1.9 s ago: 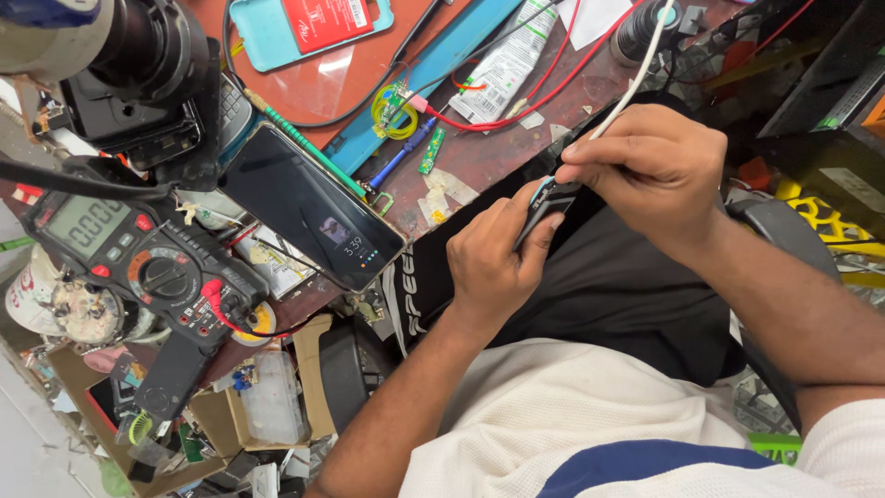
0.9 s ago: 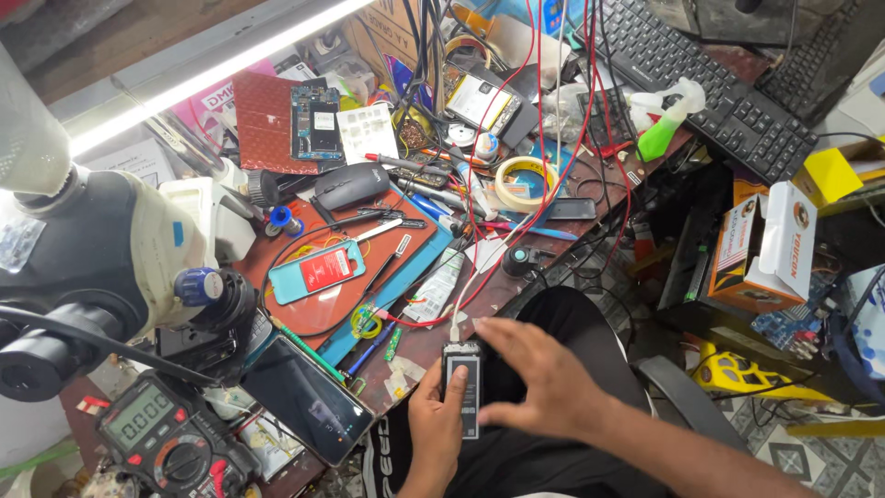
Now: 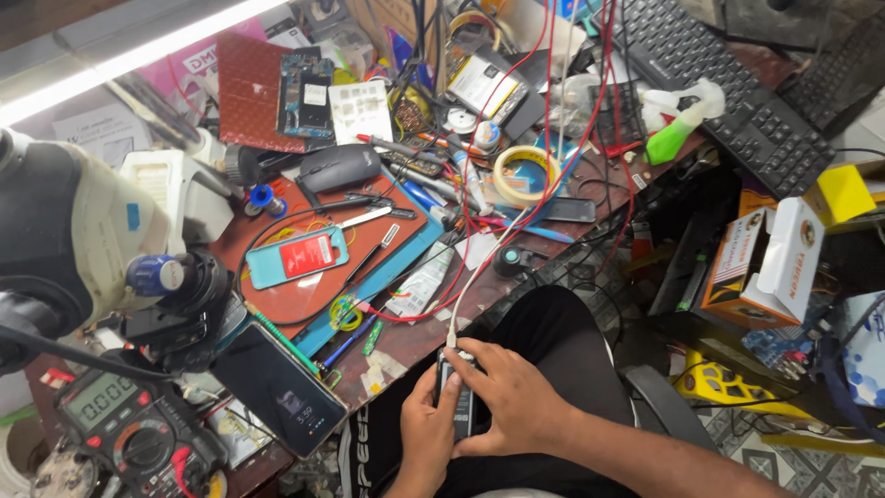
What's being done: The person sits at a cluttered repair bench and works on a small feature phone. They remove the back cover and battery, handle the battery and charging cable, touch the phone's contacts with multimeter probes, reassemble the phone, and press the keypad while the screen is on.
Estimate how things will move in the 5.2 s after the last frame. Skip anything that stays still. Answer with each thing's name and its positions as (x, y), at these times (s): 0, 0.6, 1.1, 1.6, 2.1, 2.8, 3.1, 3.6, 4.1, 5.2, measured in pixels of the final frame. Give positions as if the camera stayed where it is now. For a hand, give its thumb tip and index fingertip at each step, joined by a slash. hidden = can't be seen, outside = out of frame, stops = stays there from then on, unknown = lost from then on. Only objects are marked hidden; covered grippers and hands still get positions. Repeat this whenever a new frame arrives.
white charging cable: (512, 228) (475, 273) (471, 274) (471, 273) (470, 274) (473, 277) (474, 278) (472, 282) (463, 283) (479, 299)
left hand: (456, 377)/(458, 357) (450, 383)/(448, 359) (449, 379)/(448, 355) (448, 380)/(449, 358) (450, 381)/(453, 359) (451, 384)/(459, 365) (453, 384)/(463, 367) (444, 389)/(460, 373) (440, 380)/(460, 371) (458, 395)/(454, 369)
right hand: (457, 449)/(451, 351) (453, 443)/(468, 361) (454, 441)/(463, 353) (450, 439)/(461, 359) (452, 444)/(463, 361) (449, 450)/(465, 367) (448, 457)/(465, 365) (464, 456)/(477, 351) (464, 422)/(483, 370) (496, 388)/(481, 373)

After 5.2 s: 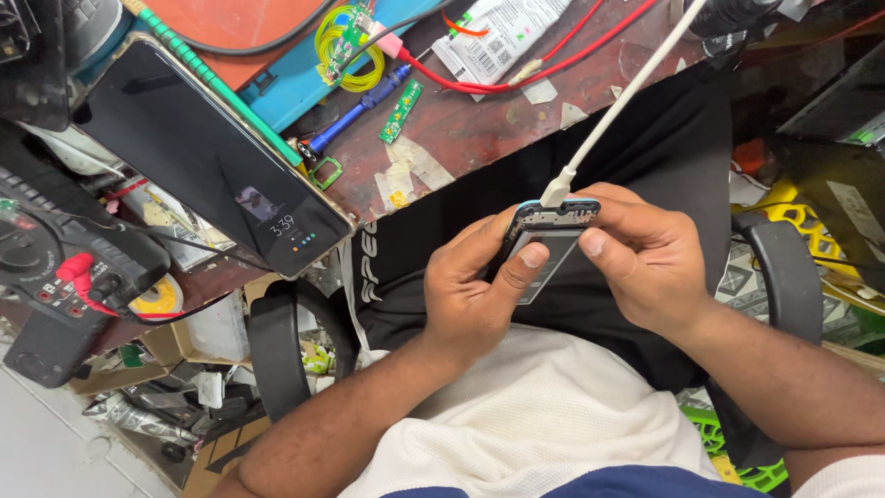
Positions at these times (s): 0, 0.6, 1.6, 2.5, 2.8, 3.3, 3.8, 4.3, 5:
small black and blue feature phone: (548, 241) (553, 250) (546, 253) (545, 247) (541, 245) (504, 257) stops
black and silver phone battery: (545, 263) (550, 271) (542, 275) (521, 270) (520, 265) (506, 274) (496, 280) stops
white charging cable: (632, 89) (636, 106) (618, 127) (612, 140) (597, 135) (490, 114) (476, 120) (484, 126) (483, 129)
left hand: (540, 253)/(536, 205) (548, 265)/(543, 215) (544, 263)/(537, 231) (561, 266)/(535, 237) (555, 264)/(537, 228) (521, 226)/(507, 204) (509, 227)/(509, 190) (515, 232)/(513, 199) (516, 237)/(512, 203)
right hand: (590, 241)/(570, 212) (591, 256)/(575, 223) (580, 259)/(569, 229) (576, 266)/(566, 240) (576, 267)/(566, 242) (517, 307)/(550, 253) (492, 333)/(508, 281) (487, 328)/(513, 272) (486, 329)/(508, 269)

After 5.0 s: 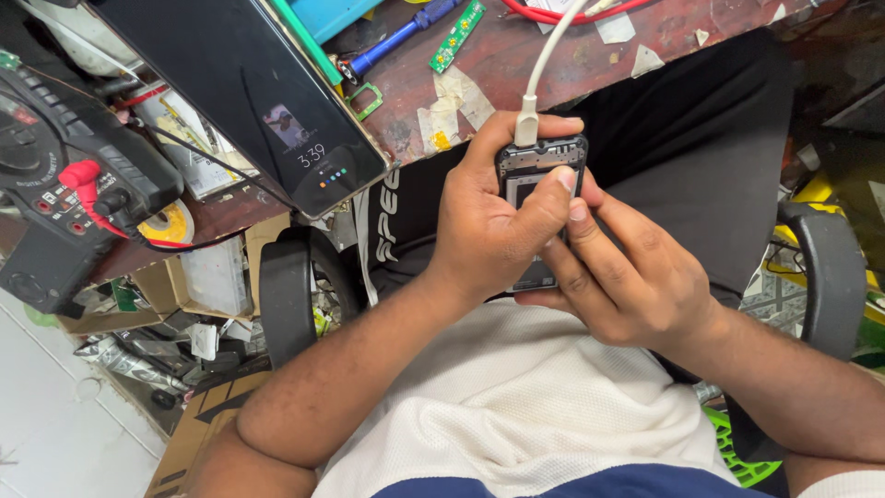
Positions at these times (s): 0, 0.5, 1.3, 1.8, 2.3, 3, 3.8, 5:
small black and blue feature phone: (539, 205) (551, 184) (558, 188) (559, 186) (563, 194) (565, 200) (570, 208) (550, 206)
black and silver phone battery: (531, 225) (538, 207) (553, 209) (553, 209) (557, 217) (559, 222) (565, 230) hidden
white charging cable: (546, 50) (590, 55) (597, 28) (619, 29) (630, 38) (620, 58) (614, 65) outside
left hand: (565, 180)/(565, 141) (569, 187)/(574, 132) (488, 175)/(583, 88) (488, 181)/(592, 91) (497, 193)/(599, 102) (492, 200)/(601, 105) (523, 185)/(600, 145) (553, 211)/(579, 161)
right hand: (514, 283)/(548, 219) (539, 245)/(555, 225) (530, 264)/(559, 208) (530, 268)/(558, 219) (534, 265)/(562, 223) (538, 276)/(565, 230) (547, 283)/(573, 233) (540, 289)/(579, 230)

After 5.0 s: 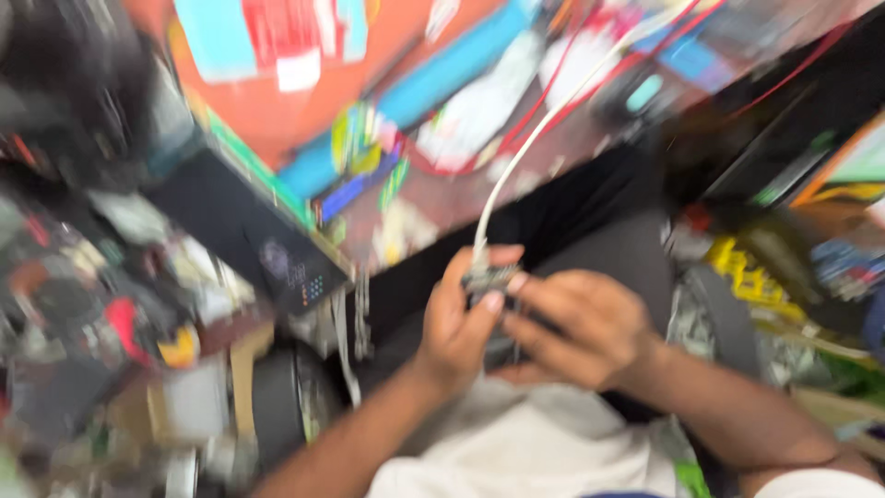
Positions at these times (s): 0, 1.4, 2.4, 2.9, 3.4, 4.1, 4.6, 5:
small black and blue feature phone: (491, 293) (453, 332) (427, 366) (433, 366) (436, 359) (439, 345) (436, 334) (436, 334)
black and silver phone battery: hidden (441, 337) (411, 375) (417, 374) (423, 365) (426, 351) (423, 338) (424, 339)
white charging cable: (546, 122) (509, 140) (470, 226) (475, 236) (476, 236) (474, 217) (469, 202) (468, 203)
left hand: (495, 296)/(508, 256) (433, 264)/(473, 261) (419, 295)/(456, 305) (427, 296)/(467, 309) (431, 290)/(470, 304) (429, 274)/(469, 288) (428, 263)/(467, 276) (426, 261)/(463, 274)
right hand: (493, 361)/(511, 310) (560, 409)/(583, 303) (496, 460)/(446, 361) (489, 444)/(438, 346) (488, 427)/(442, 336) (486, 415)/(444, 320) (488, 403)/(445, 310) (489, 397)/(446, 308)

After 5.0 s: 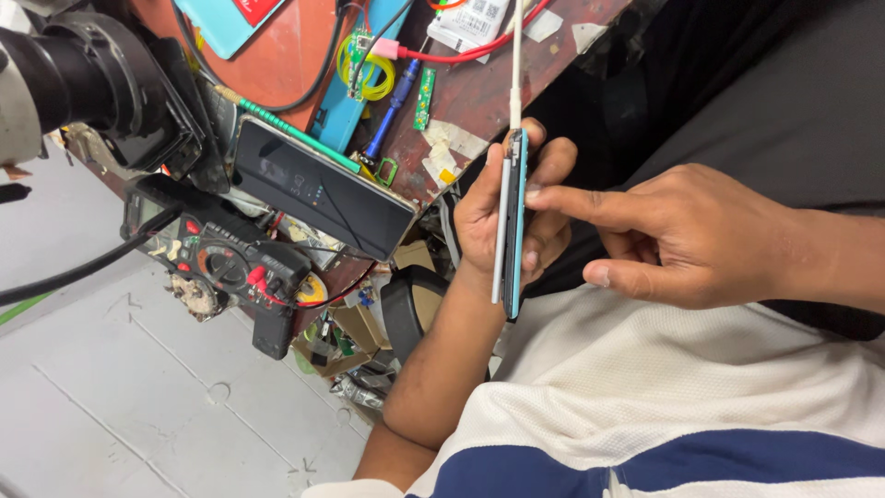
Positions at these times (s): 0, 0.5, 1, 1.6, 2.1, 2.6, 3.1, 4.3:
small black and blue feature phone: (514, 224) (516, 222) (518, 226) (531, 224) (534, 222) (548, 203) (543, 193) (642, 186)
black and silver phone battery: (501, 231) (503, 229) (505, 230) (519, 227) (521, 223) (541, 206) (554, 200) hidden
white charging cable: (517, 55) (517, 59) (513, 64) (519, 59) (520, 54) (485, 49) (472, 49) outside
left hand: (488, 145)/(530, 148) (488, 146)/(532, 148) (490, 150)/(533, 153) (494, 154)/(542, 150) (498, 149)/(546, 145) (495, 149)/(531, 119) (531, 158)/(518, 119) (640, 169)/(640, 153)
right hand: (588, 283)/(523, 193) (585, 280)/(525, 193) (589, 283)/(530, 198) (599, 281)/(541, 197) (602, 278)/(545, 192) (598, 271)/(570, 200) (600, 265)/(564, 252) (646, 119)/(654, 124)

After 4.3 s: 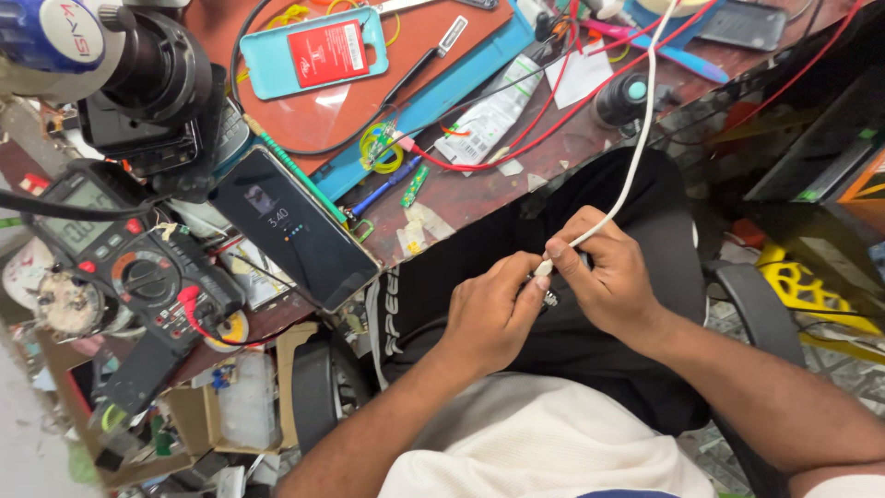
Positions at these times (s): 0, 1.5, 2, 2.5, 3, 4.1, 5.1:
small black and blue feature phone: (542, 293) (482, 267) (474, 262) (479, 269) (488, 279) (694, 341) (449, 472)
white charging cable: (646, 127) hidden (669, 50) stops
red charging cable with grey plug: hidden hidden (573, 12) outside outside (675, 83) (617, 59)
left hand: (543, 280)/(542, 271) (472, 266)/(476, 254) (468, 262)/(463, 253) (474, 268)/(470, 255) (486, 278)/(479, 277) (700, 337)/(683, 314) outside/(458, 453)
right hand: (549, 248)/(551, 254) outside (575, 10)/outside (547, 5)/outside outside outside (732, 158)/(746, 154)

